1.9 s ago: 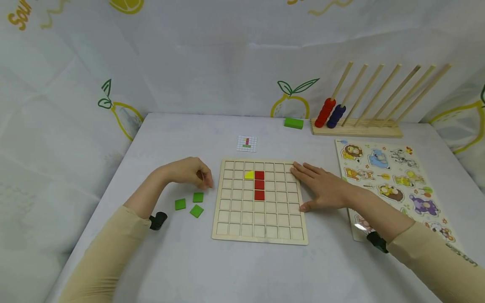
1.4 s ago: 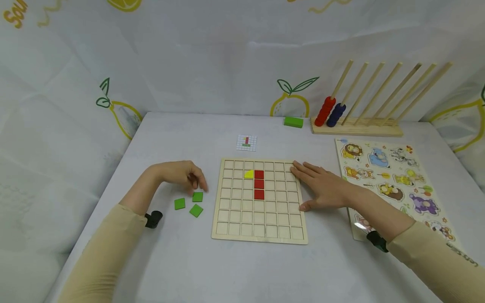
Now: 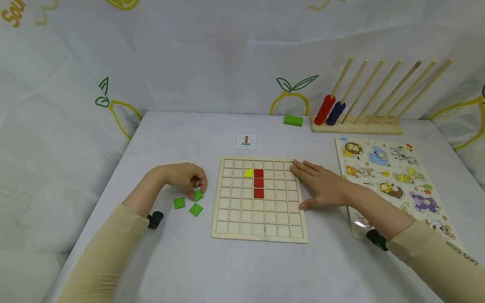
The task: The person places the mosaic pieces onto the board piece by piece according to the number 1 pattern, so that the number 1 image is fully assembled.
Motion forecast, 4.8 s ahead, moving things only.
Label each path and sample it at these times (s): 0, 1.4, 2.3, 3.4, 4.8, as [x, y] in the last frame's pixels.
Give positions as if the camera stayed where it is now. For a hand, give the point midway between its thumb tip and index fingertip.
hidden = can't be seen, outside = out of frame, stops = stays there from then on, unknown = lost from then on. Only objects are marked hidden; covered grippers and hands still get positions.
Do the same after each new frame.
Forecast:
green square mosaic tile: [198, 195] [220, 191] [244, 200] [247, 204] [247, 204]
left hand: [202, 196] [226, 191] [250, 200] [253, 203] [245, 191]

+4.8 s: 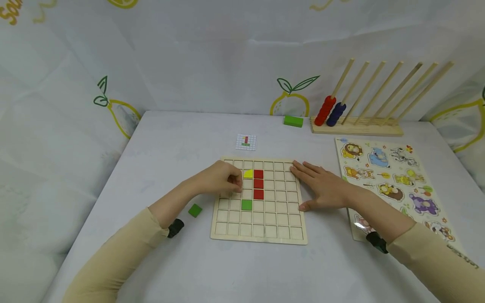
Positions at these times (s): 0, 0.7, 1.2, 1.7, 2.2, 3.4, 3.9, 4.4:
green square mosaic tile: [178, 203] [178, 203] [178, 203] [178, 203] [179, 203] [188, 192] [191, 191] [199, 185]
left hand: [245, 192] [213, 190] [187, 198] [185, 204] [185, 205] [190, 195] [194, 191] [202, 185]

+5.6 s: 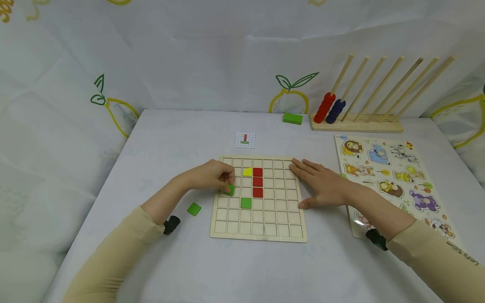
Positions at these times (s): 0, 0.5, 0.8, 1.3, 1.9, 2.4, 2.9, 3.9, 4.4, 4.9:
green square mosaic tile: [230, 189] [244, 194] [251, 195] [258, 200] stops
left hand: [235, 190] [249, 194] [257, 195] [265, 201] [264, 204] [264, 204] [264, 200] [227, 187] [210, 194] [203, 201]

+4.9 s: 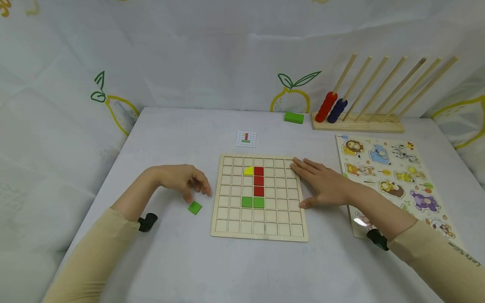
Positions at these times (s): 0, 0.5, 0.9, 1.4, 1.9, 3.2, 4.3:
green square mosaic tile: [195, 207] [195, 207] [195, 207] [195, 207] [196, 205] [197, 203] [220, 195]
left hand: [204, 200] [200, 208] [199, 210] [197, 208] [197, 204] [197, 204] [224, 198]

